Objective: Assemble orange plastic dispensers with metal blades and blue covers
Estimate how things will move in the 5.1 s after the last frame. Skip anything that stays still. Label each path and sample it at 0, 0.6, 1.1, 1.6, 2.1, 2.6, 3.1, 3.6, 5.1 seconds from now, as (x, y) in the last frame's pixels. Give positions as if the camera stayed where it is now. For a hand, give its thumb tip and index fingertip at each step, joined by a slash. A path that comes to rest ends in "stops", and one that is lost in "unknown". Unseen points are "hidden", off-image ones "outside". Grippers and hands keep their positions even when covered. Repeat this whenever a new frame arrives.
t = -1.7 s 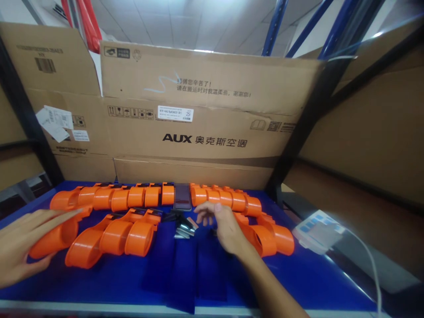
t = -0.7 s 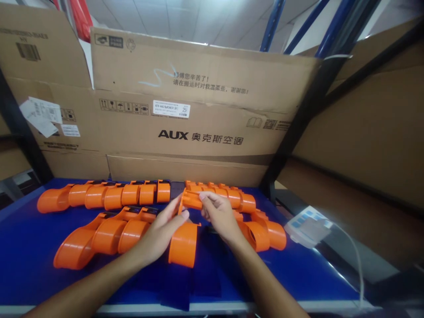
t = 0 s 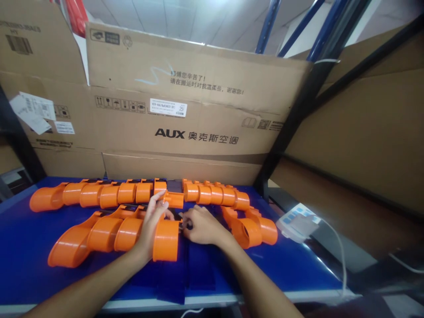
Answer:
orange tape dispenser: (167, 231) (164, 229) (167, 232) (166, 232) (165, 232) (170, 233) (173, 235) (175, 235) (172, 238)
metal blade: hidden (179, 224) (189, 201) (189, 196) (189, 196) (185, 193) (180, 194) (178, 195) hidden
left hand: (167, 200)/(166, 192) (163, 199)/(158, 191) (165, 201)/(162, 192) (165, 201)/(163, 194) (166, 201)/(165, 195) (169, 203)/(165, 194) (172, 205)/(168, 195) stops
right hand: (186, 228)/(186, 230) (186, 227)/(187, 228) (194, 194)/(196, 191) (194, 193)/(196, 191) (194, 194)/(194, 193) (191, 194)/(195, 196) (190, 197)/(191, 199) (188, 200)/(188, 200) (189, 202)/(187, 195)

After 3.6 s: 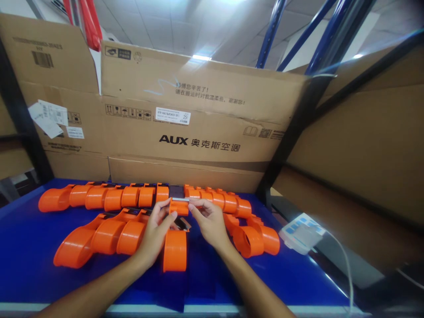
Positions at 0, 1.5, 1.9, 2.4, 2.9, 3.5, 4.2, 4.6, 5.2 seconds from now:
blue plastic cover strip: hidden hidden hidden hidden hidden hidden (196, 226) (194, 209) (195, 207)
right hand: (190, 205)/(189, 205) (191, 207)/(188, 200) (189, 208)/(187, 202) (188, 211)/(186, 203) (201, 224)/(200, 223) (202, 221)/(196, 222) (196, 232)/(195, 223) (190, 215)/(188, 205) (190, 209)/(198, 213)

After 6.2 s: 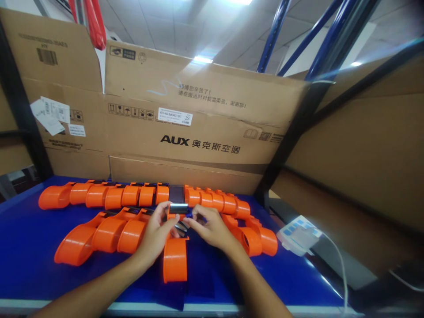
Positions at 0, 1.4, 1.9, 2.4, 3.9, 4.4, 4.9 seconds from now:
orange tape dispenser: (175, 249) (174, 248) (184, 258) (176, 259) hidden (170, 245) (170, 245)
blue plastic cover strip: (189, 215) (186, 215) (190, 219) (184, 219) hidden (184, 214) (195, 221)
left hand: (179, 215)/(175, 205) (179, 212)/(173, 201) (189, 236)/(188, 203) (184, 219)/(186, 203) unknown
right hand: (186, 218)/(196, 223) (193, 211)/(194, 211) (193, 210)/(188, 202) (186, 212)/(190, 212) (188, 210)/(194, 218) (191, 212)/(191, 213) (198, 205)/(199, 206)

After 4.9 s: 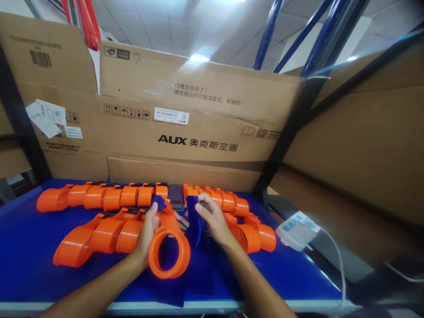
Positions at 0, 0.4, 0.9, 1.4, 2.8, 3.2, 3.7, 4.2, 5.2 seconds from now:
orange tape dispenser: (168, 244) (189, 227) (189, 225) (186, 223) (178, 220) (178, 220) (190, 217) (185, 220) hidden
blue plastic cover strip: (193, 219) (173, 209) (180, 212) (183, 212) (185, 219) (185, 220) (196, 195) (186, 201) hidden
left hand: (160, 201)/(176, 210) (172, 209)/(166, 197) (176, 214)/(167, 196) (175, 216)/(165, 195) (174, 212)/(165, 202) (173, 214)/(163, 202) (186, 244)/(176, 200) (184, 237)/(190, 211) unknown
right hand: (195, 203)/(197, 205) (192, 207)/(192, 200) (188, 213)/(187, 203) (187, 216)/(185, 199) (179, 233)/(182, 203) (179, 232)/(183, 204) (201, 197)/(192, 197) (195, 198)/(188, 206) (200, 192)/(193, 199)

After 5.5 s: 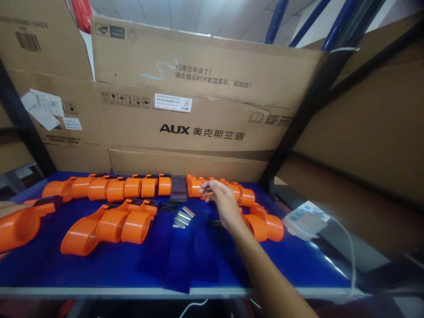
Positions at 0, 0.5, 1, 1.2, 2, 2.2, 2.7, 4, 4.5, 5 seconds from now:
orange tape dispenser: (194, 186) (194, 186) (194, 186) (194, 186) (197, 186) (199, 184) (184, 200) hidden (175, 220) (176, 221)
metal blade: hidden hidden hidden hidden hidden hidden hidden (189, 199) (198, 184) (196, 184)
right hand: (211, 180)/(202, 184) (205, 189)/(207, 177) (202, 194)/(203, 181) (202, 193)/(204, 182) (197, 197)/(197, 180) (199, 193)/(199, 176) (188, 221)/(186, 191) (197, 201)/(197, 202) (204, 185)/(203, 186) (203, 186)/(201, 187)

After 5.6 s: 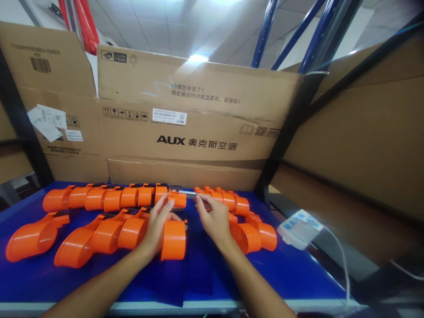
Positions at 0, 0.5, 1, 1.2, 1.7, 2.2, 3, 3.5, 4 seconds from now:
orange tape dispenser: (174, 231) (179, 234) (160, 220) (159, 219) (164, 224) (168, 228) (177, 237) (179, 239) (174, 232)
metal blade: (187, 193) (184, 195) (167, 185) (165, 186) (170, 188) (174, 189) hidden hidden hidden
black blade cover: hidden hidden hidden hidden (207, 228) (200, 207) (188, 199) (184, 200) (177, 196)
left hand: (174, 200)/(173, 194) (179, 202)/(180, 194) (160, 191)/(171, 198) (158, 191)/(169, 199) (163, 193)/(170, 202) (168, 196)/(172, 202) (182, 205)/(180, 197) (184, 205)/(182, 200) (176, 200)/(171, 204)
right hand: (197, 198)/(193, 195) (193, 205)/(187, 196) (199, 202)/(193, 196) (205, 208)/(202, 210) (207, 233)/(204, 229) (194, 207)/(191, 198) (194, 205)/(189, 194) (192, 207)/(187, 193) (212, 221)/(210, 221)

